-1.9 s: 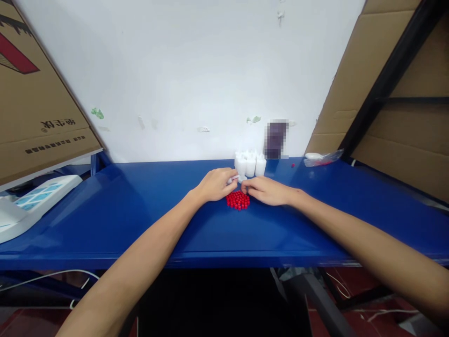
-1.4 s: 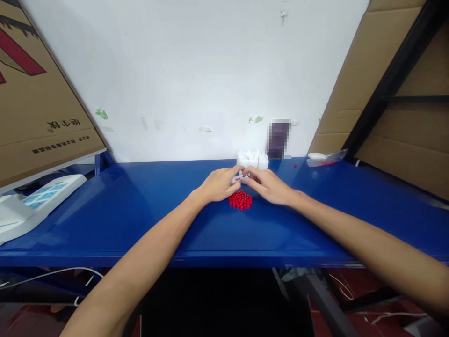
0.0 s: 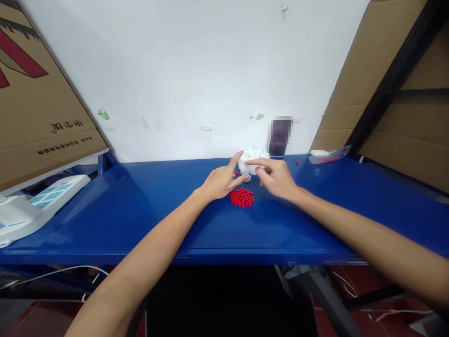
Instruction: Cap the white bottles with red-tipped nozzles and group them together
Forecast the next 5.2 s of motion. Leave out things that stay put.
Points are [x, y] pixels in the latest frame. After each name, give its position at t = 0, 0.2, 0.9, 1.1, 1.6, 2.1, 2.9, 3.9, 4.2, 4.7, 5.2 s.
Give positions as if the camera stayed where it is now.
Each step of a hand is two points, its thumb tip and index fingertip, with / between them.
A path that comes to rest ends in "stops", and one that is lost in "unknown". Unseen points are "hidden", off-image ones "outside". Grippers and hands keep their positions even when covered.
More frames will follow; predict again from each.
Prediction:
left hand: [246, 177]/[242, 154] [243, 177]/[242, 176] [240, 183]/[239, 188] [240, 185]/[239, 189] [241, 186]/[239, 190] [241, 186]/[239, 191] [238, 189]/[242, 193] [240, 172]/[246, 169] [247, 174]/[249, 175] [248, 173]/[240, 187] [243, 172]/[237, 186]
right hand: [258, 170]/[244, 166] [261, 168]/[249, 161] [253, 176]/[242, 168] [252, 176]/[242, 169] [257, 177]/[255, 177] [255, 180]/[247, 180] [254, 196]/[254, 196] [247, 181]/[245, 182] [243, 186]/[247, 188] [246, 178]/[249, 186] [246, 184]/[261, 194]

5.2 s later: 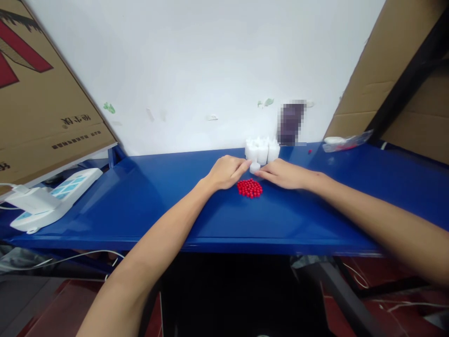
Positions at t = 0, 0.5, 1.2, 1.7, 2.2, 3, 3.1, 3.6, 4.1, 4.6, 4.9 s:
left hand: [251, 161]/[244, 176] [254, 165]/[248, 179] [259, 169]/[249, 182] [259, 169]/[249, 181] stops
right hand: [254, 174]/[270, 184] [257, 178]/[264, 181] [258, 180]/[259, 180] [259, 180]/[259, 180] [258, 179]/[252, 182] stops

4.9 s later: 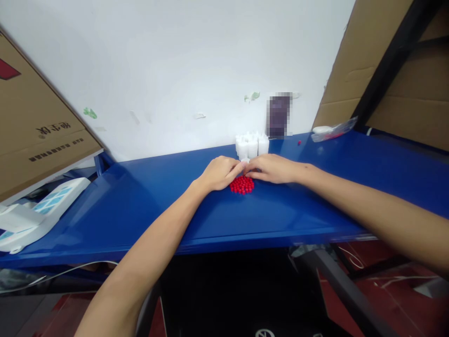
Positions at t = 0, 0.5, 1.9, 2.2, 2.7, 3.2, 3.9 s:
right hand: [248, 175]/[245, 179] [251, 174]/[247, 177] [257, 173]/[255, 176] [260, 173]/[255, 178] [258, 172]/[247, 172] [265, 173]/[253, 174] [253, 174]/[247, 179]

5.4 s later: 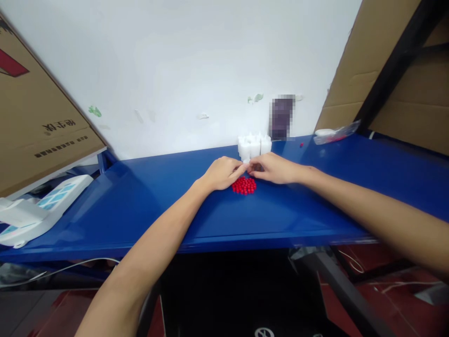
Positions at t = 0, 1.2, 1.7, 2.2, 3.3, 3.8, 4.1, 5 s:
left hand: [247, 165]/[239, 178] [240, 160]/[235, 174] [242, 152]/[241, 161] [238, 146]/[237, 156] [231, 155]/[232, 162] [247, 158]/[255, 153] [246, 158]/[254, 155] [239, 164]/[236, 173]
right hand: [253, 174]/[251, 176] [252, 176]/[247, 181] [250, 166]/[240, 166] [254, 157]/[241, 153] [254, 161]/[247, 151] [243, 172]/[248, 168] [244, 171]/[247, 172] [251, 172]/[248, 175]

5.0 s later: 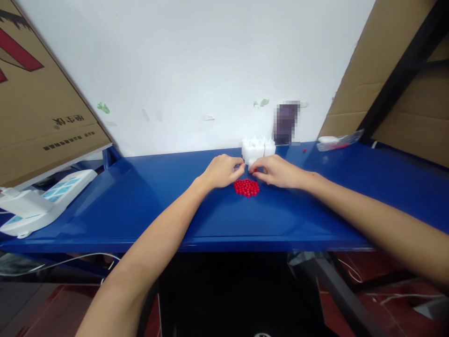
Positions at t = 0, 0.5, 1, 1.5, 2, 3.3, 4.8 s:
left hand: [243, 166]/[239, 175] [242, 167]/[237, 176] [241, 167]/[236, 176] [243, 167]/[237, 177] [244, 168]/[238, 177] [245, 158]/[250, 142] [240, 161]/[245, 162]
right hand: [254, 174]/[251, 177] [255, 177]/[254, 179] [257, 178]/[251, 181] [255, 179]/[249, 182] [261, 179]/[249, 181] [266, 159]/[251, 145] [259, 158]/[250, 152]

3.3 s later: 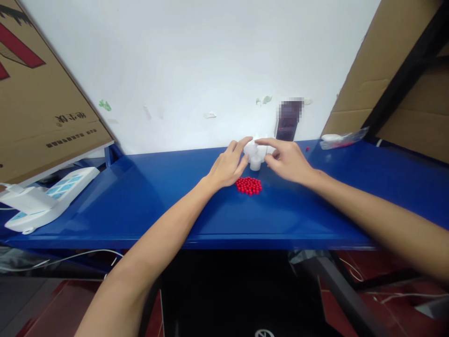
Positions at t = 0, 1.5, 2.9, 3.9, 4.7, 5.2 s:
small white plastic bottle: [255, 162] [255, 162] [256, 161] [257, 158] [260, 156] [270, 153]
left hand: [247, 156]/[252, 140] [241, 159]/[247, 160] [251, 155]/[256, 152] [251, 159]/[253, 160] [256, 164]/[255, 168] [267, 168]/[269, 170]
right hand: [267, 157]/[253, 143] [261, 156]/[252, 150] [251, 168]/[246, 162] [258, 156]/[259, 153] [252, 161]/[259, 158] [265, 162]/[270, 157]

